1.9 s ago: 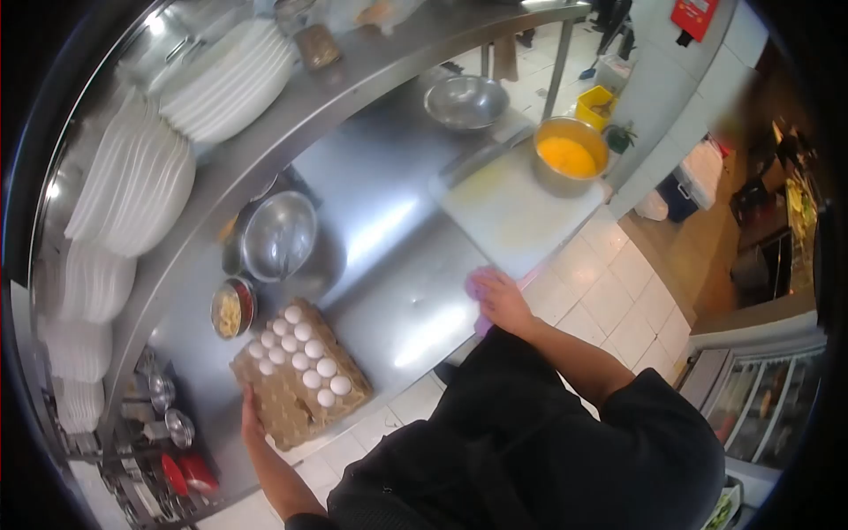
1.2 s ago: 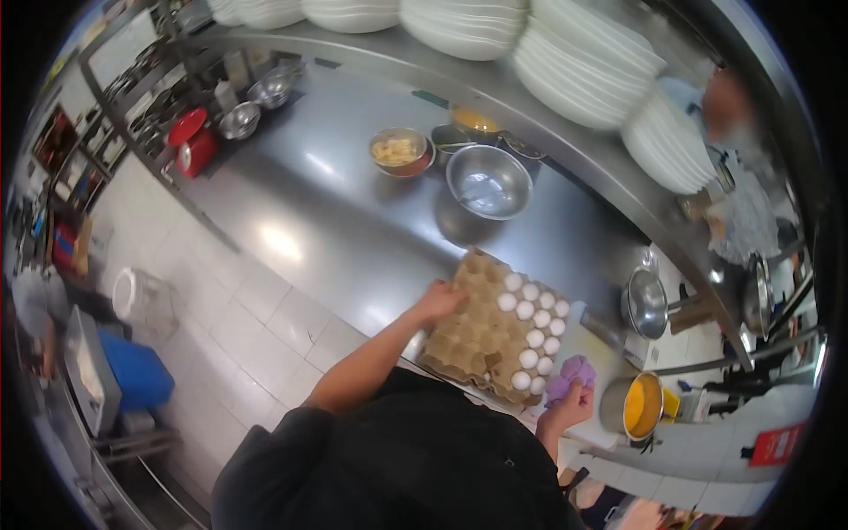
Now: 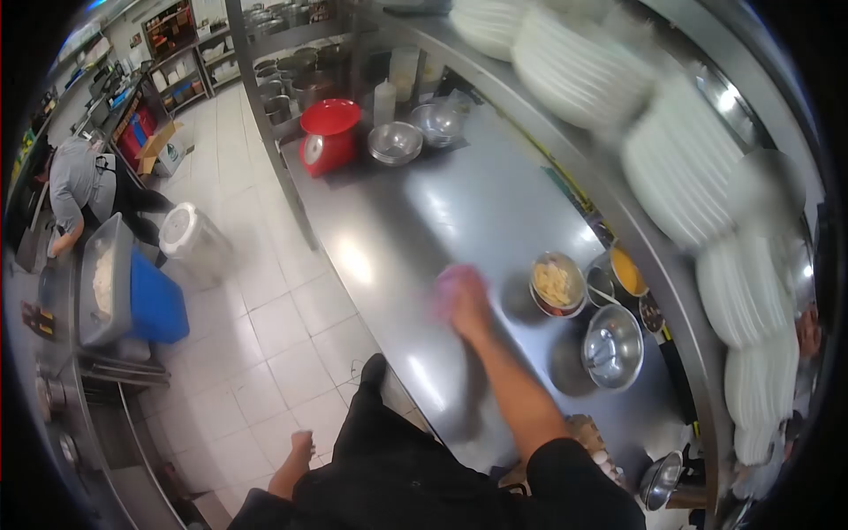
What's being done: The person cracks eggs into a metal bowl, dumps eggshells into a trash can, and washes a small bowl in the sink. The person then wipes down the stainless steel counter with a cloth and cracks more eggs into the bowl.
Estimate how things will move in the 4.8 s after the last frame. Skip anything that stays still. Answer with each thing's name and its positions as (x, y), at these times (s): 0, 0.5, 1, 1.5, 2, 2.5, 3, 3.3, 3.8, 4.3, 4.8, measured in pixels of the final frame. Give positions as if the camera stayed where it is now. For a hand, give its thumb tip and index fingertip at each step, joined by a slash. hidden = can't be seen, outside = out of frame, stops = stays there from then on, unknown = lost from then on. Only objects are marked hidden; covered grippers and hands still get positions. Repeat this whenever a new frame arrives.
purple cloth: (457, 289) (461, 215) (355, 232) (364, 247) stops
left hand: (312, 425)/(312, 428) (283, 393)/(285, 396) (294, 371)/(295, 374) (346, 387)/(353, 387) outside outside (627, 519)/(634, 508) outside outside outside outside
right hand: (446, 293)/(443, 278) (446, 211)/(451, 200) (347, 239)/(345, 215) (485, 470)/(497, 457) outside outside outside outside outside outside outside

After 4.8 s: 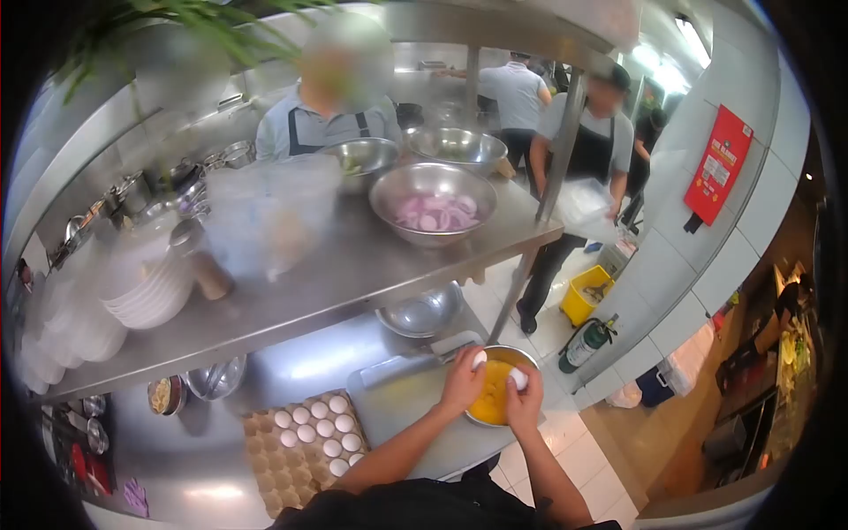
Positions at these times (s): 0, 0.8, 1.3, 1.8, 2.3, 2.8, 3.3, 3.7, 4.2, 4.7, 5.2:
white egg: (478, 359) hidden hidden hidden hidden (477, 367) (506, 369) (510, 368) (508, 373) (563, 327) hidden
white egg: (518, 378) (506, 384) (503, 385) (503, 384) (502, 385) (517, 377) (529, 365) (527, 364) (528, 374) (568, 344) (563, 348)
left hand: (482, 363)/(481, 346) (483, 371)/(481, 352) (482, 371)/(480, 354) (483, 371)/(481, 354) (482, 372)/(480, 354) (481, 369)/(482, 351) (500, 376)/(497, 360) (497, 378)/(493, 364) (503, 377)/(494, 354) (421, 399)/(406, 383) (344, 468)/(329, 461)
right hand: (510, 376)/(518, 366) (503, 379)/(511, 370) (500, 380)/(508, 371) (499, 381)/(507, 372) (499, 381)/(506, 372) (511, 373)/(517, 363) (510, 370)/(508, 361) (512, 372)/(508, 363) (514, 377)/(503, 365) (565, 331)/(561, 317) (552, 348)/(560, 339)

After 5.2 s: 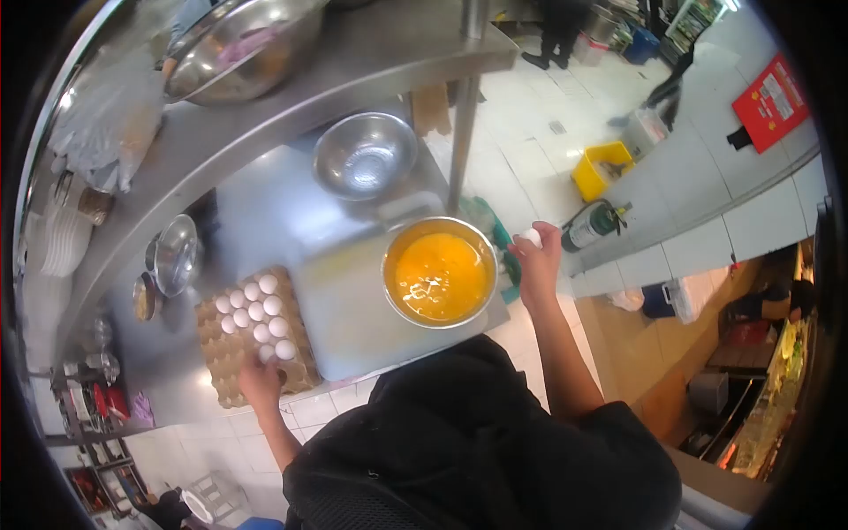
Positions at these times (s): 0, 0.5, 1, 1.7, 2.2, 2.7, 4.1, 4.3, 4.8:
white egg: (530, 240) (506, 261) (475, 260) (463, 285) (532, 211) (523, 226) (467, 282) (492, 286) (532, 291)
white egg: (266, 352) (406, 270) (429, 265) (441, 262) hidden hidden hidden hidden hidden
white egg: (285, 348) (285, 348) (285, 348) (285, 348) (283, 347) (301, 307) (449, 260) hidden hidden
left hand: (270, 358)/(258, 350) (406, 288)/(395, 247) (434, 273)/(432, 243) (448, 271)/(434, 236) (285, 340)/(263, 332) (305, 312)/(287, 295) (444, 271)/(445, 235) (470, 264)/(448, 205) (285, 331)/(282, 312)
right hand: (518, 234)/(534, 223) (483, 278)/(509, 229) (475, 243)/(476, 227) (443, 279)/(439, 244) (523, 219)/(536, 195) (510, 233)/(518, 203) (455, 267)/(451, 250) (487, 247)/(473, 241) (535, 266)/(532, 269)

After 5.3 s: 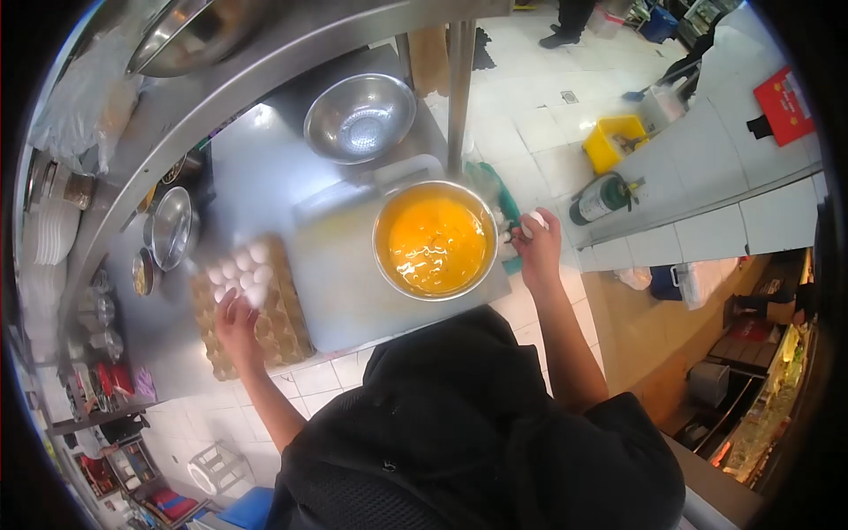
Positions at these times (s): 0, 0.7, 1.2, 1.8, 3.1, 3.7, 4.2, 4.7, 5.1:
white egg: (533, 223) (464, 224) (461, 245) (465, 240) (540, 240) (491, 196) (461, 246) stops
white egg: (252, 304) (252, 304) (252, 304) (252, 304) (249, 306) (234, 259) (440, 241) (431, 241) (431, 238)
left hand: (240, 297)/(238, 285) (444, 249)/(438, 214) (423, 238)/(423, 209) (406, 238)/(425, 207) (251, 306)/(239, 311) (220, 280)/(223, 242) (445, 256)/(443, 215) (429, 248)/(429, 219) (421, 253)/(431, 219)
right hand: (524, 217)/(534, 207) (452, 233)/(460, 201) (430, 239)/(434, 217) (443, 235)/(438, 211) (529, 234)/(533, 220) (491, 207)/(501, 161) (453, 252)/(457, 219) (438, 247)/(437, 225) (448, 241)/(441, 218)

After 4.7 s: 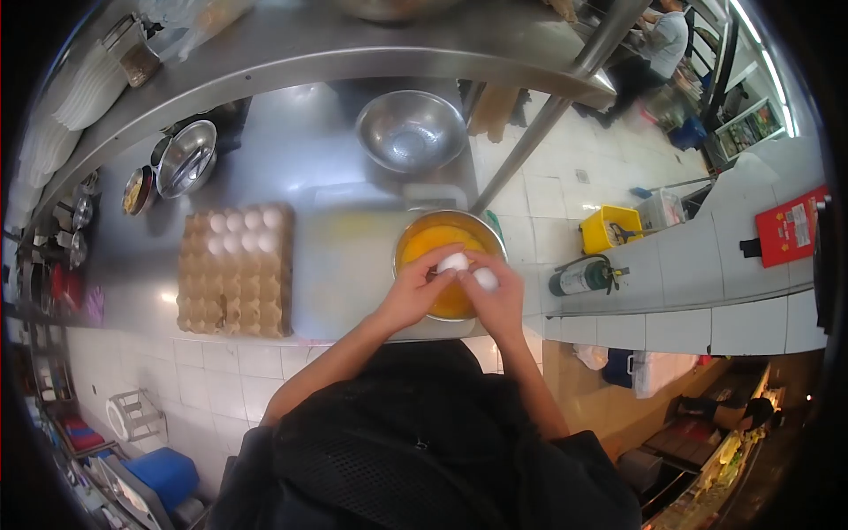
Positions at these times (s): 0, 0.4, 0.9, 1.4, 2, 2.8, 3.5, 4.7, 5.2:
white egg: (485, 278) (484, 276) (482, 286) (549, 269) (550, 268) (490, 272) (490, 277) (519, 320) (541, 285)
white egg: (453, 264) (454, 262) (461, 263) (558, 239) hidden hidden hidden hidden hidden
white egg: (268, 241) (268, 241) (268, 241) (269, 232) (270, 219) (445, 261) (459, 263) hidden hidden
white egg: (272, 217) (272, 217) (272, 217) (272, 217) (272, 217) (272, 217) (272, 217) (270, 212) (459, 266)
left hand: (452, 269)/(459, 244) (443, 271)/(461, 245) (474, 271)/(473, 228) (321, 218)/(323, 195) (283, 224)/(269, 207) (447, 271)/(455, 241) (446, 276)/(470, 249) (270, 223)/(272, 203) (459, 279)/(466, 242)
right hand: (462, 271)/(466, 252) (471, 268)/(472, 247) (476, 269)/(479, 246) (556, 250)/(550, 229) (542, 269)/(558, 253) (485, 257)/(493, 239) (477, 267)/(475, 244) (526, 302)/(526, 302) (528, 286)/(565, 263)

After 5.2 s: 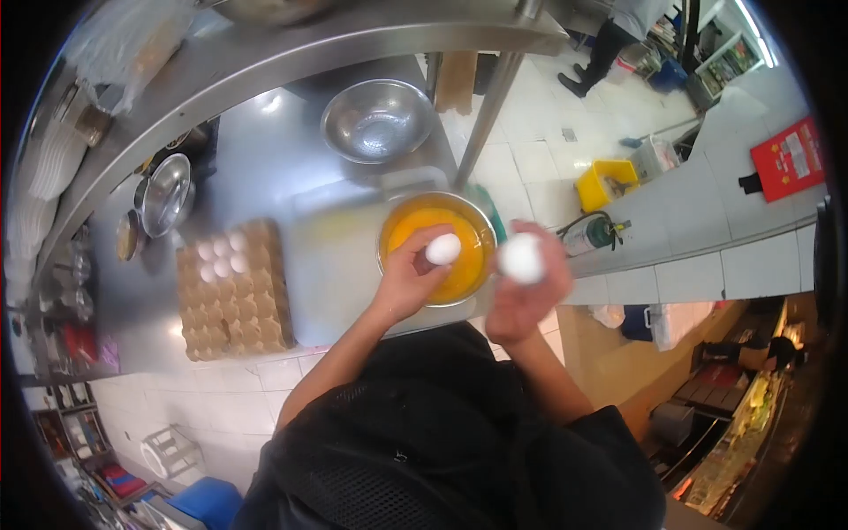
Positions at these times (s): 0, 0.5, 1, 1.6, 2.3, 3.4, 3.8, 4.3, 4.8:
white egg: (521, 258) (470, 249) (472, 245) (467, 256) (513, 238) (437, 247) (469, 266) (460, 256) (481, 248)
white egg: (443, 249) (419, 242) (431, 246) (438, 235) (508, 205) hidden hidden hidden hidden
white egg: (240, 262) (240, 262) (240, 262) (240, 262) (240, 262) (425, 253) (423, 250) (429, 253) (442, 243)
left hand: (444, 263)/(444, 223) (426, 249)/(428, 220) (417, 261)/(441, 226) (417, 257)/(448, 222) (288, 217)/(268, 197) (442, 263)/(441, 227) (429, 254)/(434, 228) (426, 255)/(437, 234) (433, 255)/(451, 219)
right hand: (508, 262)/(542, 231) (468, 228)/(467, 210) (452, 246)/(449, 227) (444, 259)/(452, 217) (502, 220)/(512, 196) (441, 261)/(446, 227) (456, 243)/(458, 218) (438, 256)/(440, 238) (458, 249)/(455, 223)

